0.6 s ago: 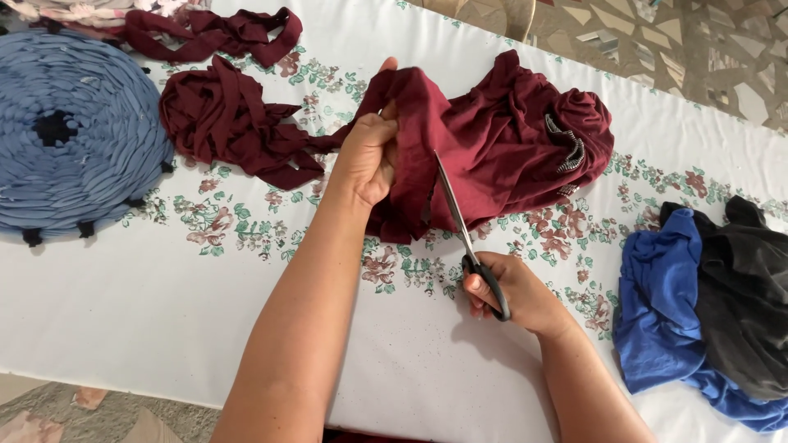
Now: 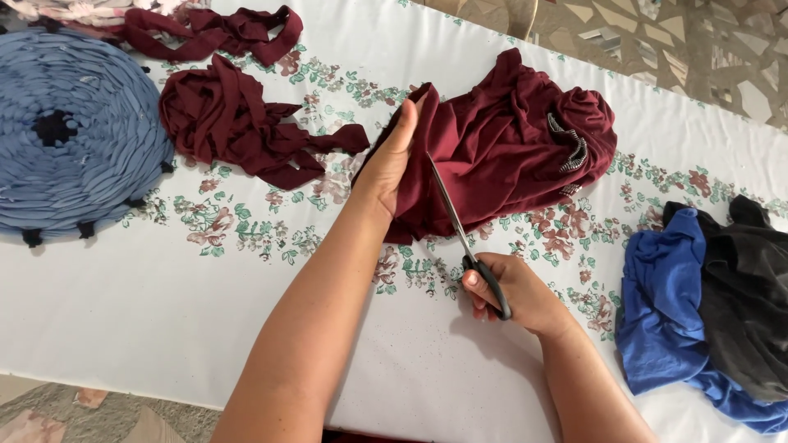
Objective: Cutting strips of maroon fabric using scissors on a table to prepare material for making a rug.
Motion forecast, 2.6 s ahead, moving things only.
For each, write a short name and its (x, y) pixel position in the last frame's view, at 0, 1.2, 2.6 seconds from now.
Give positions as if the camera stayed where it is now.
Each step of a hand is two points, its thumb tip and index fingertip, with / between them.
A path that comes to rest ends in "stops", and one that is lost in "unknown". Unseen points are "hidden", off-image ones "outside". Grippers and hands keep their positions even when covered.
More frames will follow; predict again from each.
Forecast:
black-handled scissors: (469, 250) (472, 249) (485, 232)
left hand: (406, 98)/(436, 98) (393, 103)/(422, 91) (438, 123)/(457, 83)
right hand: (462, 272)/(476, 296) (461, 270)/(478, 295) (493, 253)/(468, 276)

